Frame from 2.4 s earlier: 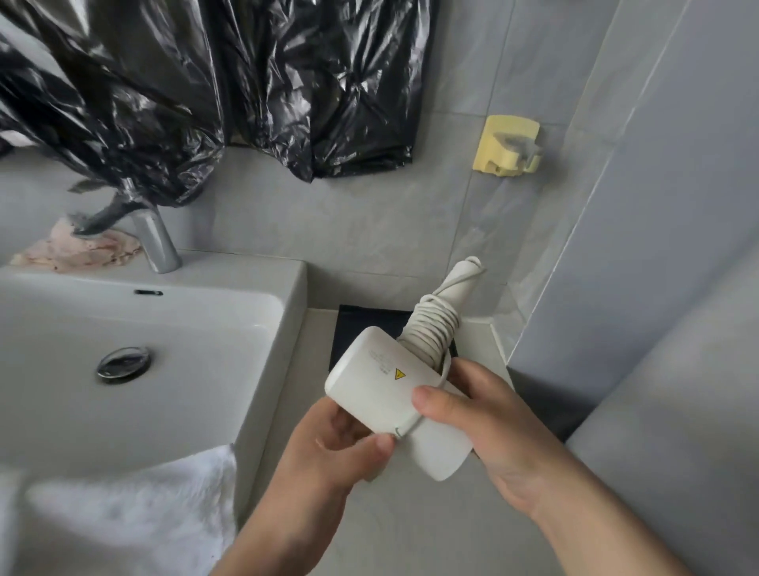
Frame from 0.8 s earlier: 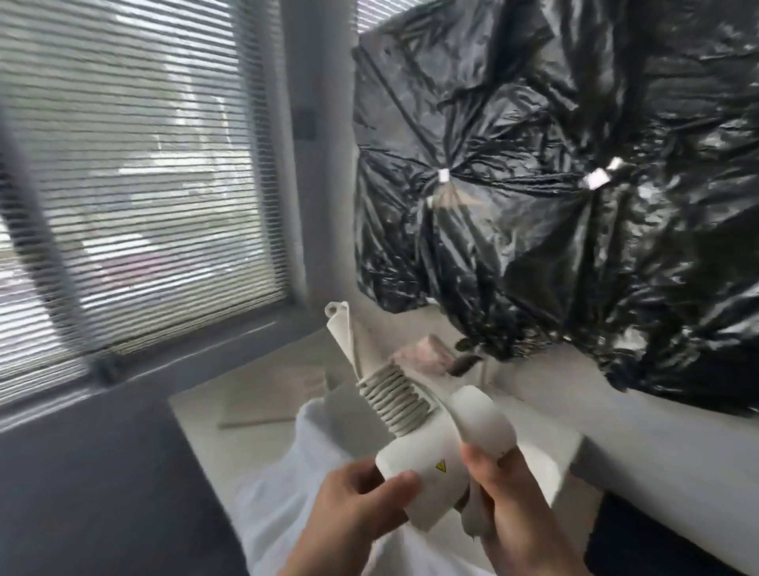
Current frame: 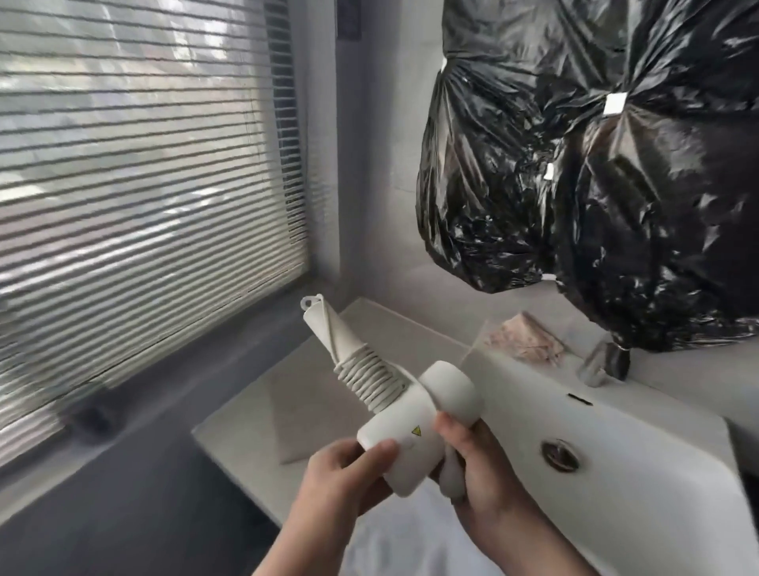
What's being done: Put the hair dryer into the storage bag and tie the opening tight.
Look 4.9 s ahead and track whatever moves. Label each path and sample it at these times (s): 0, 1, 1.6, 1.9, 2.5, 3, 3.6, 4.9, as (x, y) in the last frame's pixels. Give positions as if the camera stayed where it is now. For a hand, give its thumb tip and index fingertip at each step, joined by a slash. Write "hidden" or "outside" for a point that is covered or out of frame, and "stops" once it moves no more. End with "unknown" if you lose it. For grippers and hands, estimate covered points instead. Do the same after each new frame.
white hair dryer with wrapped cord: (401, 410) (437, 382) (409, 409) (362, 433) (343, 428) (348, 410) (351, 413) hidden
beige drawstring storage bag: (318, 410) (348, 401) (348, 380) (346, 370) (344, 366) (345, 357) (343, 367) (359, 383)
left hand: (400, 451)/(408, 449) (343, 423)/(333, 412) (342, 438)/(344, 422) (335, 396)/(324, 401) (328, 395)/(323, 401) (331, 387)/(327, 393) (312, 399)/(298, 396) (332, 389)/(322, 394)
right hand: (432, 425)/(412, 403) (456, 383)/(445, 382) (424, 413)/(418, 410) (370, 433)/(375, 440) (354, 419)/(354, 430) (354, 397)/(349, 405) (356, 419)/(395, 397) (360, 406)/(353, 423)

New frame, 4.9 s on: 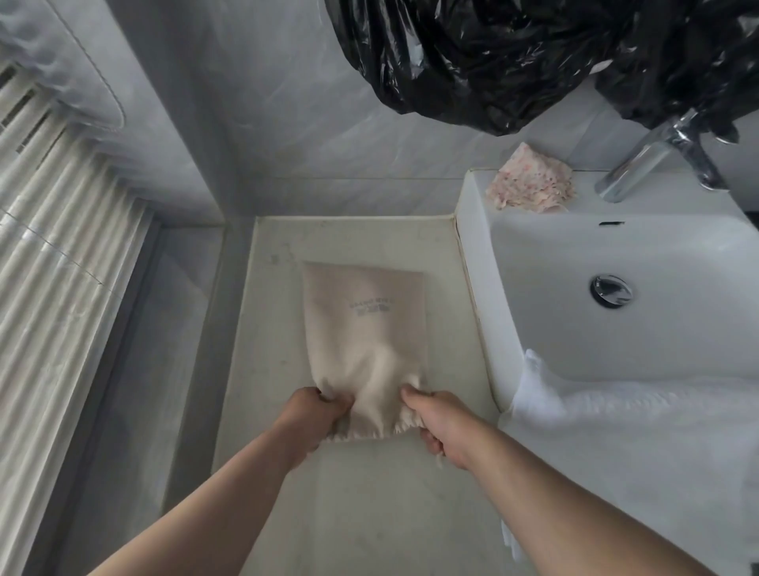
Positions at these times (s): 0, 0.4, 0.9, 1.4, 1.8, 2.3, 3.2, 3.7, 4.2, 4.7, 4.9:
beige drawstring storage bag: (366, 350) (371, 352) (370, 352) (370, 350) (370, 351) (370, 344) (379, 374) (375, 361) (443, 355) (752, 518) outside
left hand: (350, 391)/(343, 408) (335, 408)/(322, 425) (292, 422)/(280, 449) (320, 431)/(322, 426) (332, 407)/(314, 431) (314, 397)/(304, 399) (340, 347)/(326, 352) (324, 337)/(316, 334) (343, 296)/(362, 303) (600, 396)/(577, 392) outside/(740, 491)
right hand: (400, 384)/(404, 409) (419, 404)/(419, 426) (455, 431)/(465, 456) (449, 444)/(455, 455) (416, 422)/(426, 437) (454, 417)/(449, 416) (449, 380)/(460, 394) (433, 372)/(440, 362) (542, 382)/(525, 347) outside outside

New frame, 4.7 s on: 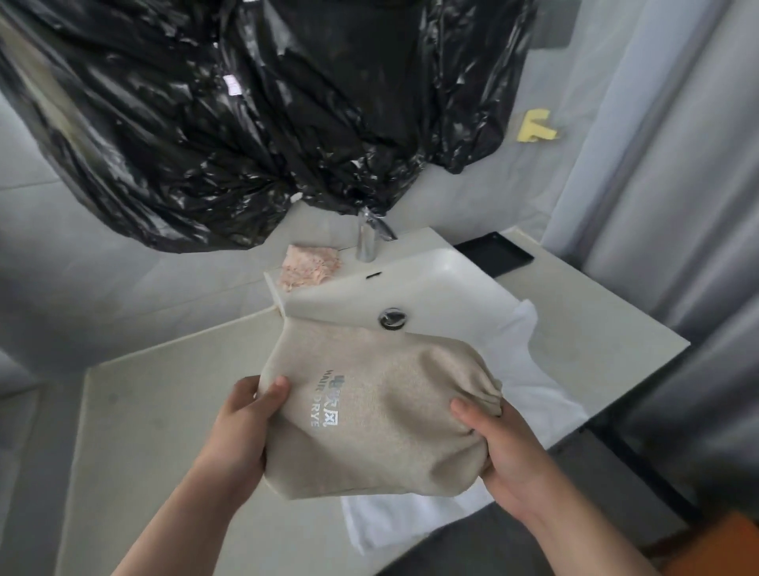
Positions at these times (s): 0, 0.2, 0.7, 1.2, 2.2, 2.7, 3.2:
beige drawstring storage bag: (377, 410) (477, 435) (537, 371) (555, 289) (533, 237) (497, 245) (497, 246)
left hand: (285, 379)/(289, 385) (381, 396)/(379, 400) (456, 341)/(453, 349) (492, 274)/(489, 283) (503, 237)/(502, 240) (470, 247)/(467, 248) (484, 254)/(457, 254)
right hand: (448, 405)/(440, 382) (558, 427)/(543, 398) (602, 358)/(595, 345) (602, 268)/(607, 266) (549, 218)/(545, 217) (514, 230)/(510, 226) (513, 234)/(516, 220)

